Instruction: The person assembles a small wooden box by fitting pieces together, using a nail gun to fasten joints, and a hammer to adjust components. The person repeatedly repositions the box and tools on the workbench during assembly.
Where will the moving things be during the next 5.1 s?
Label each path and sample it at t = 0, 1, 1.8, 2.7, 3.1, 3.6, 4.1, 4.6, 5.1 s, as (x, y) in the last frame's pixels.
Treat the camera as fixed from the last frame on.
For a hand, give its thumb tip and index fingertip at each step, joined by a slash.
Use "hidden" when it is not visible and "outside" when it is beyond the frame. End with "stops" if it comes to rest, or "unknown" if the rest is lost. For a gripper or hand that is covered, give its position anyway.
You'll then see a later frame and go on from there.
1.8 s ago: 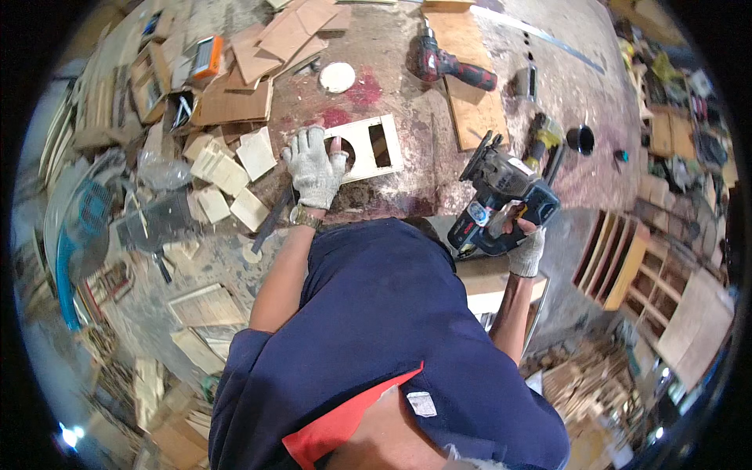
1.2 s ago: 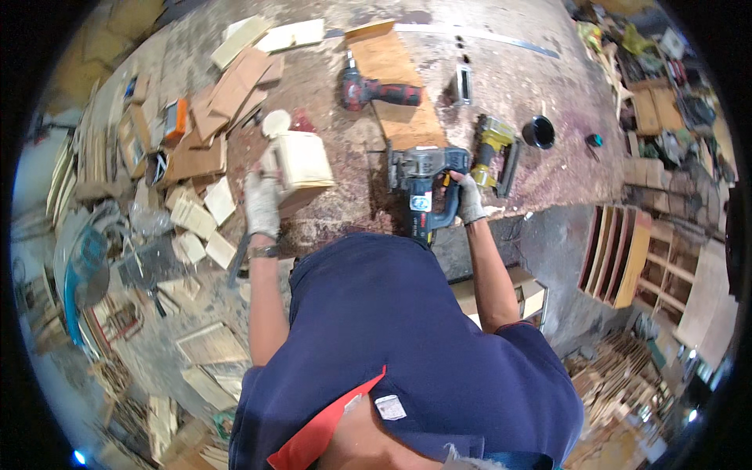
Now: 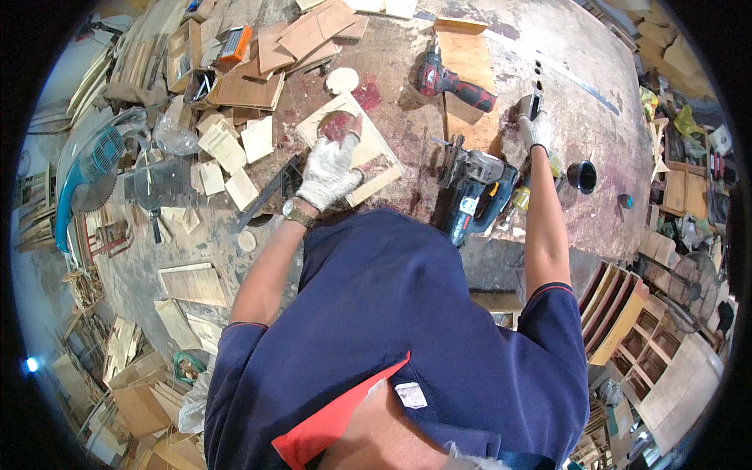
small wooden box with round and rectangular cutouts: (351, 148) (373, 169) stops
black rectangular plastic port insert: (529, 108) (416, 153) (377, 199) (371, 195) (367, 193) (370, 197) (376, 193) (376, 184) (377, 187)
left hand: (362, 164)/(356, 116) (376, 176)/(372, 136) (353, 210)/(356, 191) (345, 199)/(342, 191) (341, 194)/(342, 200) (342, 197)/(343, 205) (346, 198)/(350, 204) (372, 197)/(367, 175) (368, 199)/(366, 183)
right hand: (520, 113)/(534, 117) (429, 167)/(432, 151) (402, 203)/(392, 184) (415, 164)/(420, 173) (396, 182)/(399, 185) (396, 186)/(396, 184) (398, 182)/(399, 181) (403, 177)/(402, 177) (421, 180)/(419, 183)

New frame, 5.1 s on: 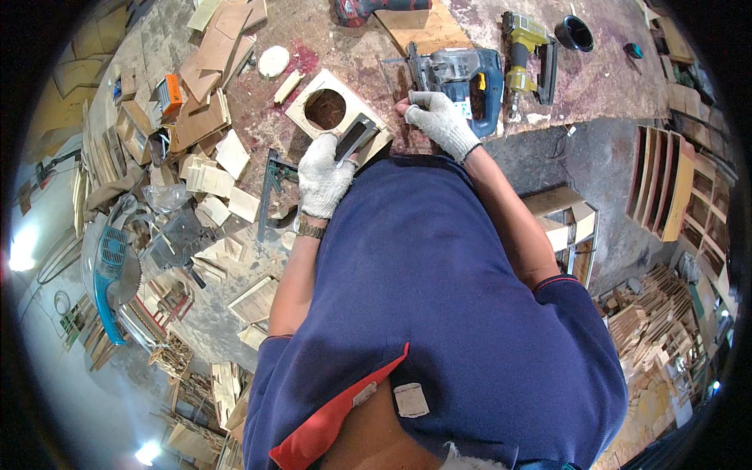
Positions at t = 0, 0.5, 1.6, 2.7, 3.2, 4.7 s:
black rectangular plastic port insert: (355, 137) (360, 142) (366, 157) (372, 154) (359, 151) (280, 142)
left hand: (353, 154)/(341, 140) (353, 161)/(344, 144) (354, 167)/(329, 166) (352, 170)/(347, 172) (348, 166)/(330, 165) (290, 147)/(281, 159)
right hand: (397, 109)/(399, 112) (399, 111)/(400, 116) (388, 153)/(397, 143) (389, 146)/(397, 147) (378, 146)/(393, 146) (408, 147)/(393, 134)

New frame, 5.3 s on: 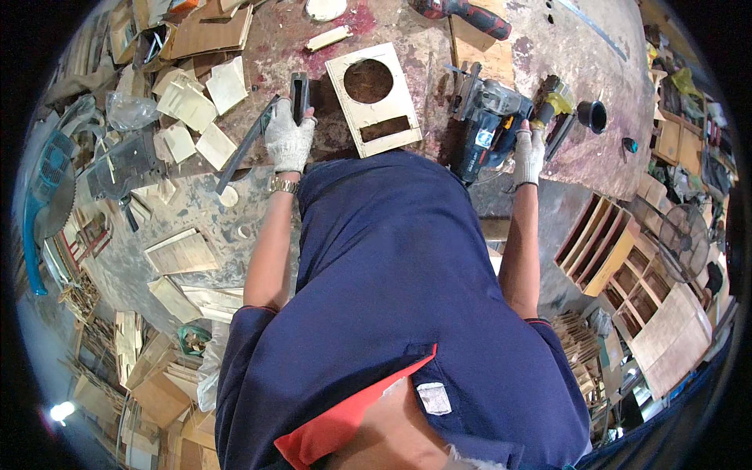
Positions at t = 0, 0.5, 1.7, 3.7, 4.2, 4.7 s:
small wooden box with round and rectangular cutouts: (375, 100) (375, 100) (411, 123) stops
blue cordless jigsaw: (490, 123) (488, 117) (443, 164) (443, 149) stops
left hand: (314, 108)/(287, 99) (369, 63)/(342, 32) (400, 111)/(394, 105) stops
right hand: (521, 121)/(522, 128) (517, 105)/(506, 109) (443, 209)/(453, 186) (435, 192)/(447, 183) (439, 191)/(446, 175) (439, 190)/(446, 176)

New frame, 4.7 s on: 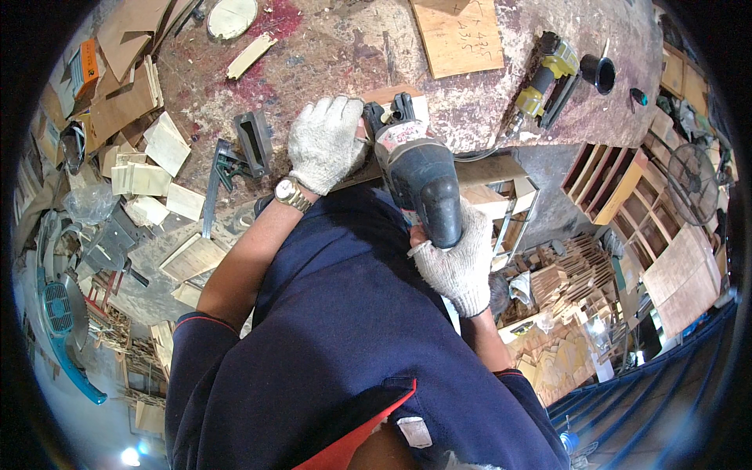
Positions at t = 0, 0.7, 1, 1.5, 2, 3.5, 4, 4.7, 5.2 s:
small wooden box with round and rectangular cutouts: (374, 127) (377, 129) (371, 147) (377, 150) (376, 151) (377, 152) (377, 150) (381, 130) (398, 132)
blue cordless jigsaw: (417, 172) (433, 178) (454, 165) (460, 144) (458, 143) (449, 141) (458, 149) (428, 173) (389, 191)
left hand: (359, 123)/(356, 110) (361, 121)/(357, 110) (360, 128)/(360, 113) (365, 117)/(362, 107) (366, 118)/(363, 107) (363, 117)/(363, 106) (363, 116)/(361, 104) (356, 149)/(342, 132) (404, 87)/(407, 58)
right hand: (417, 234)/(424, 211) (444, 234)/(447, 202) (490, 214)/(483, 176) (501, 180)/(491, 151) (498, 178)/(489, 149) (488, 174)/(481, 143) (497, 187)/(490, 154) (440, 219)/(446, 190) (393, 244)/(403, 222)

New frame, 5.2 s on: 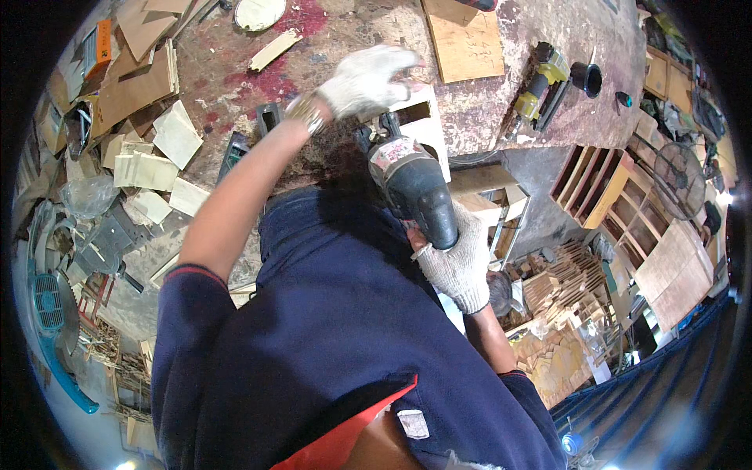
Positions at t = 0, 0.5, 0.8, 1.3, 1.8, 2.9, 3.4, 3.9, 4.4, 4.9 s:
blue cordless jigsaw: (410, 182) (405, 181) (402, 177) (401, 176) (398, 175) stops
left hand: (419, 89)/(420, 63) (432, 98)/(439, 86) (434, 99)/(438, 88) (439, 100)/(436, 87) (437, 95)/(417, 90) (444, 97)/(418, 94) stops
right hand: (415, 232)/(423, 212) (402, 233)/(412, 211) (400, 232)/(413, 212) (410, 242)/(415, 207) (405, 238)/(411, 207) (394, 226)/(408, 208) stops

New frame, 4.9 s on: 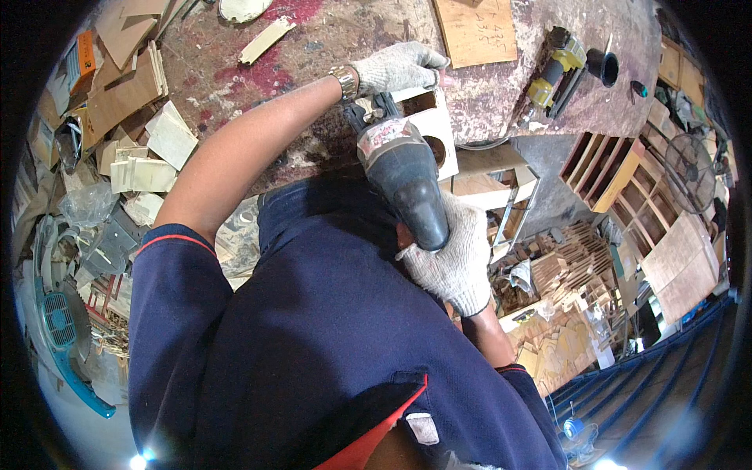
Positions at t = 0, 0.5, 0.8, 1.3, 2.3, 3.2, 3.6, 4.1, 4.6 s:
small wooden box with round and rectangular cutouts: (417, 127) (416, 127) (417, 127) (417, 128) (405, 124) (344, 80) (358, 96) stops
blue cordless jigsaw: (401, 168) (400, 168) (400, 167) (399, 168) (532, 183) (504, 84) (496, 81) stops
black rectangular plastic port insert: hidden hidden hidden hidden (270, 129) (270, 129) (270, 129) (285, 88) (369, 48)
left hand: (452, 84)/(420, 79) (452, 83)/(418, 77) (449, 89)/(437, 82) (452, 85)/(423, 79) (352, 75)/(296, 65) (313, 99)/(293, 88) (338, 107)/(296, 91) (279, 114)/(261, 91) (333, 70)/(341, 37)
right hand: (396, 227)/(412, 206) (395, 227)/(412, 205) (394, 228)/(412, 202) (400, 230)/(412, 202) (531, 220)/(538, 204) (536, 106)/(529, 89) (530, 92)/(513, 81) (514, 104)/(501, 94) (510, 107)/(499, 99)

